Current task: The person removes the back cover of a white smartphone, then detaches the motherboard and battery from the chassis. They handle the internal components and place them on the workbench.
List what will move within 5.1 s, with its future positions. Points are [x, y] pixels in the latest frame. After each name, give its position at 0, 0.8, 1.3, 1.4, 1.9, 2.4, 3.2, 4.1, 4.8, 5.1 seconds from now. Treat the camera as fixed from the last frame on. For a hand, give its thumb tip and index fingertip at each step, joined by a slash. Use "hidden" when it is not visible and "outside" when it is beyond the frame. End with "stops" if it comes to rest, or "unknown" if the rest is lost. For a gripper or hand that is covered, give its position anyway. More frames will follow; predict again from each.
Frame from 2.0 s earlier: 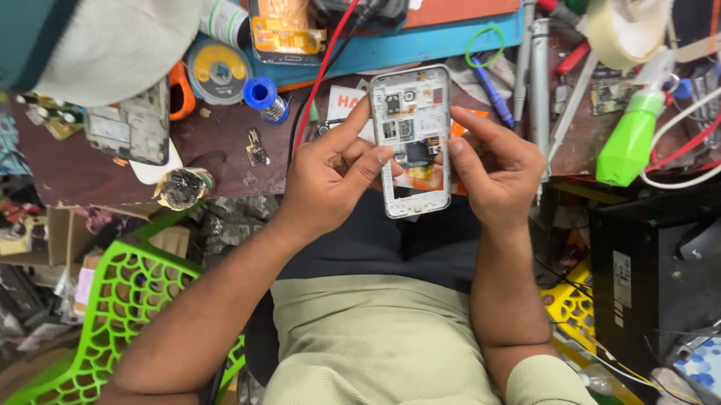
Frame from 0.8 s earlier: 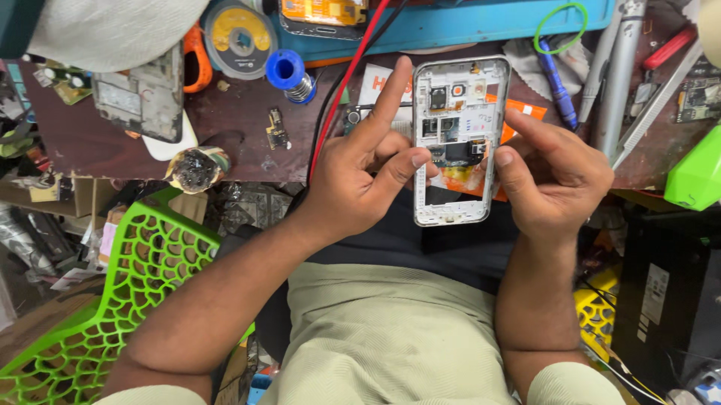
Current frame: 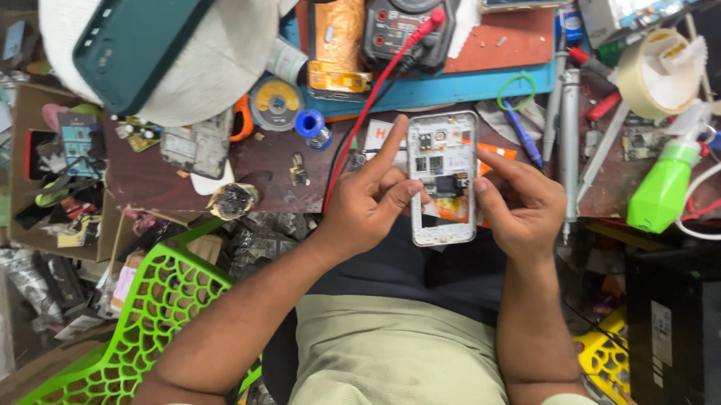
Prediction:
white phone housing frame: [442, 178] [447, 183] [445, 186] [445, 188] [447, 186] [447, 186] [449, 186] [452, 185] [453, 191] [463, 213]
left hand: [418, 184]/[400, 115] [421, 192]/[411, 122] [416, 193]/[410, 124] [414, 195]/[408, 125] [416, 191]/[410, 123] [416, 192]/[410, 123] [414, 188]/[412, 126] [415, 194]/[413, 129] [421, 203]/[413, 130] [430, 234]/[420, 169]
right hand: [478, 178]/[485, 150] [466, 193]/[495, 133] [466, 192]/[489, 133] [466, 193]/[487, 135] [467, 194]/[493, 134] [469, 193]/[494, 133] [468, 198]/[497, 134] [471, 197]/[500, 136] [472, 205]/[500, 140] [486, 198]/[488, 157]

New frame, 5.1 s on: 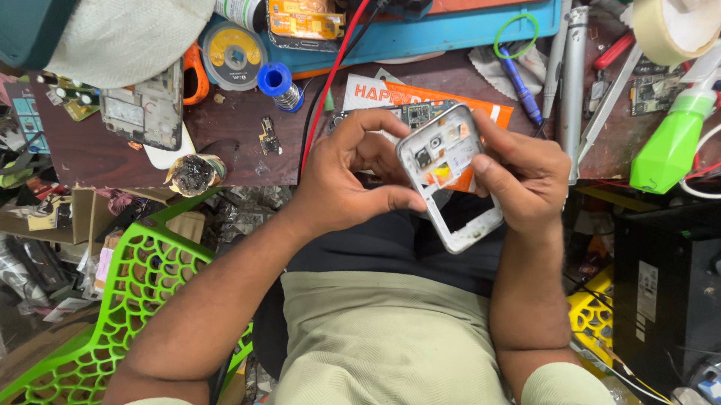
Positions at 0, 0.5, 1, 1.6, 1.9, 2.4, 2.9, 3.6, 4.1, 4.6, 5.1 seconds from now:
white phone housing frame: [453, 178] [452, 198] [453, 198] [455, 178] [453, 194] [454, 196] [452, 199] [455, 188] [521, 131] [506, 123] [503, 129]
phone chassis with blue motherboard: [397, 126] [397, 126] [397, 126] [397, 126] [397, 126] [397, 126] [397, 126] [397, 126] [405, 141] [401, 153] [402, 145]
left hand: [417, 202]/[405, 130] [418, 226]/[392, 155] [420, 225]/[392, 153] [417, 199]/[418, 124] [419, 224]/[416, 121] [419, 228]/[417, 128] [417, 232]/[417, 131] [393, 206]/[395, 105] [403, 174]/[403, 129] [402, 178]/[402, 117] [405, 170]/[399, 111]
right hand: [478, 160]/[480, 114] [466, 174]/[461, 138] [468, 172]/[465, 135] [486, 159]/[481, 120] [472, 166]/[462, 133] [471, 167]/[462, 133] [463, 171]/[454, 137] [485, 160]/[476, 120] [545, 110]/[550, 59] [544, 109]/[550, 57] [543, 115]/[546, 61]

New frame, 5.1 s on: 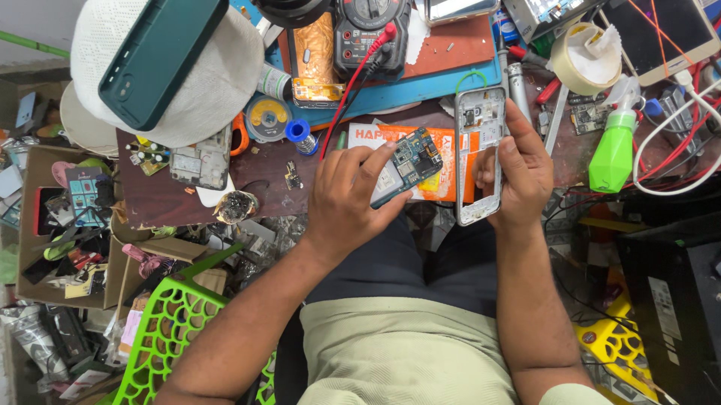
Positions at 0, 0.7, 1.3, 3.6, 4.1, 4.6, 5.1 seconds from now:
white phone housing frame: [480, 155] [492, 152] [515, 145] [507, 138] [491, 146] [506, 153] [531, 155]
phone chassis with blue motherboard: [398, 169] [400, 171] [400, 173] [404, 165] [402, 170] [416, 173] [410, 175]
left hand: [404, 194]/[392, 143] [385, 205]/[400, 143] [385, 202]/[398, 139] outside [420, 204]/[390, 131] [405, 201]/[389, 143] [396, 203]/[388, 132]
right hand: [508, 140]/[503, 102] [514, 140]/[514, 109] [535, 136]/[531, 102] [530, 132]/[524, 98] [515, 138]/[521, 104] [529, 140]/[528, 104] [541, 140]/[535, 104]

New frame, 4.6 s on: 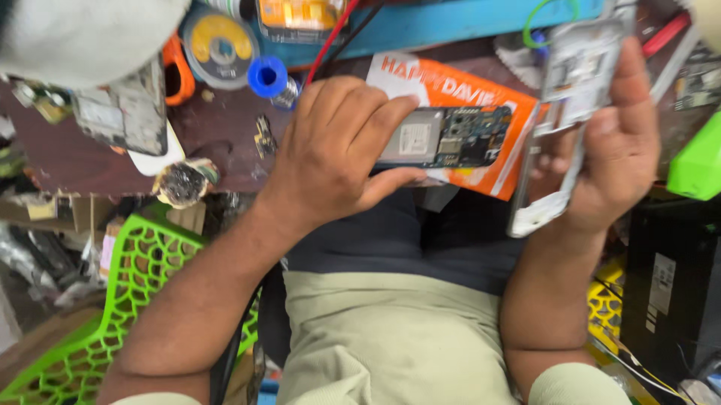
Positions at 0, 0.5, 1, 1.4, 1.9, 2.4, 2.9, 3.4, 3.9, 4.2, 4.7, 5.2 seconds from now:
white phone housing frame: [563, 126] [600, 130] [579, 140] [597, 151] [612, 142] [629, 139] [616, 133] [607, 126] [595, 124] [593, 120] [581, 121] [576, 121]
left hand: [416, 182]/[406, 103] [405, 187]/[407, 90] [400, 206]/[379, 45] [403, 194]/[357, 67] [394, 173]/[384, 73] [392, 173]/[404, 63] [389, 170]/[399, 74] [393, 170]/[401, 69] [395, 175]/[402, 70] [397, 174]/[405, 65] [399, 172]/[400, 70] [372, 129]/[416, 79]
right hand: [606, 114]/[617, 54] [625, 119]/[629, 56] [622, 129]/[586, 136] [635, 131]/[596, 152] [617, 139]/[652, 79] [633, 136]/[636, 99] [637, 121]/[658, 62] [639, 118]/[652, 62] [628, 117]/[642, 62] [624, 117]/[644, 56] [614, 118]/[633, 59] [607, 122]/[619, 67]

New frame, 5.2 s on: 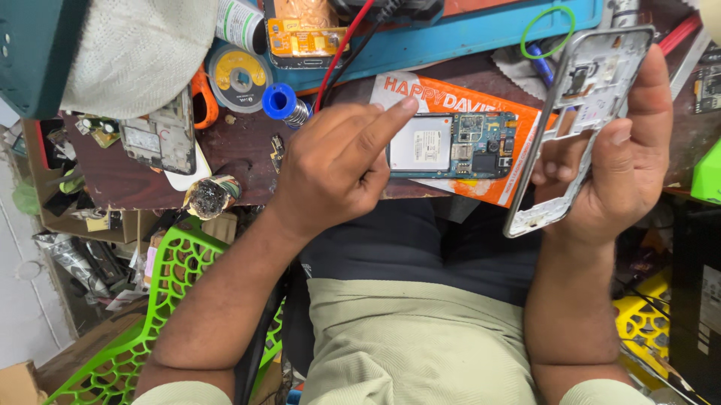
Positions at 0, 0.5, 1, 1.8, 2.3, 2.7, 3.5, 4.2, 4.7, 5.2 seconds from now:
white phone housing frame: [577, 130] [570, 136] [545, 142] [719, 59] outside stops
left hand: [380, 144]/[414, 96] [392, 163]/[444, 138] [400, 174]/[451, 155] [383, 154]/[434, 137] [378, 142]/[394, 134] [387, 175]/[392, 145] [400, 190]/[412, 131] [405, 184]/[386, 132] [405, 189]/[382, 140] [403, 189]/[379, 140]
right hand: [619, 129]/[631, 73] [593, 125]/[609, 55] [573, 116]/[589, 48] outside outside [454, 142]/[483, 137] [456, 138]/[473, 131] [460, 139]/[473, 146] [585, 139]/[599, 120] [542, 136]/[549, 105]

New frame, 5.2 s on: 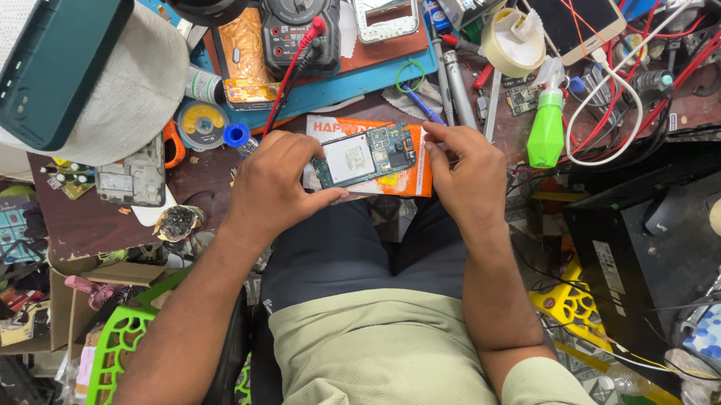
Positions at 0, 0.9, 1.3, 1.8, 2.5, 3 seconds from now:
blue plastic pry tool: [426, 108] [426, 108] [426, 108] [423, 108] [429, 131] [407, 163]
left hand: [341, 197]/[316, 159] [342, 196]/[319, 157] [357, 191]/[345, 169] stops
right hand: [428, 144]/[426, 123] [425, 163]/[429, 121] [410, 171]/[409, 132] [422, 117]/[433, 102] [424, 124]/[440, 66] [410, 162]/[431, 146]

